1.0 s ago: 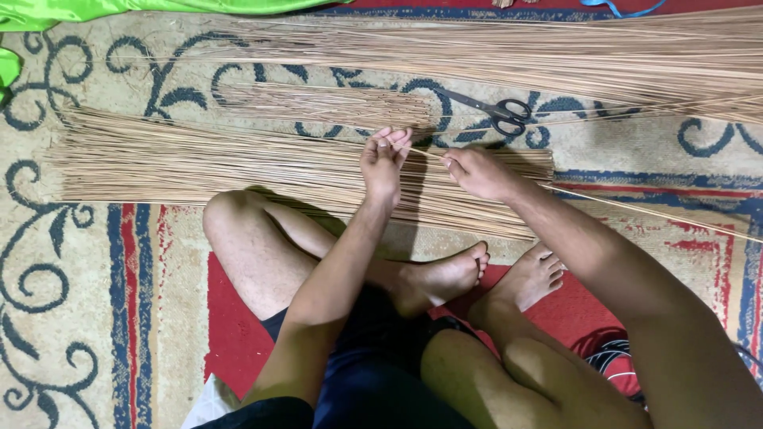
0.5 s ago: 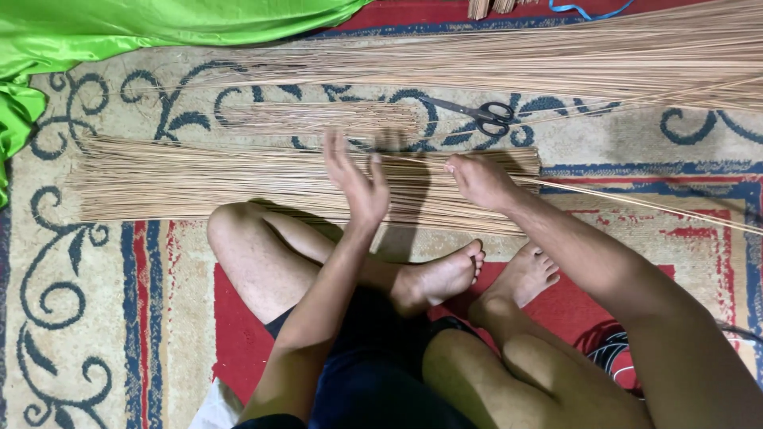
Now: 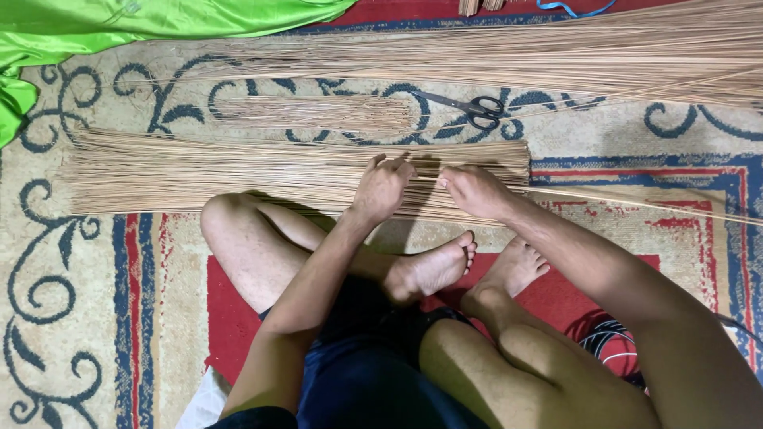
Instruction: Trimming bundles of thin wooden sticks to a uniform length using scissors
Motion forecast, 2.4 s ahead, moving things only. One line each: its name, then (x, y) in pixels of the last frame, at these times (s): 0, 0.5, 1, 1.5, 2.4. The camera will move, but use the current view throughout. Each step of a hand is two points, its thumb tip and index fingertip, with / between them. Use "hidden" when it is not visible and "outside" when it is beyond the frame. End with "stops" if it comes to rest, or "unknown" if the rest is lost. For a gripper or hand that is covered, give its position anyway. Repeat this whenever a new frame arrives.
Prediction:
long thin wooden stick: (548, 192) (544, 186) (484, 169) (438, 175) (323, 167)
left hand: (404, 178)/(410, 176) (407, 178)/(410, 175) (370, 170)/(366, 168) (413, 179)/(412, 178) (383, 171)/(404, 166)
right hand: (449, 185)/(442, 183) (458, 185)/(452, 185) (490, 178)/(487, 177) (459, 182)/(458, 184) (501, 166)/(495, 171)

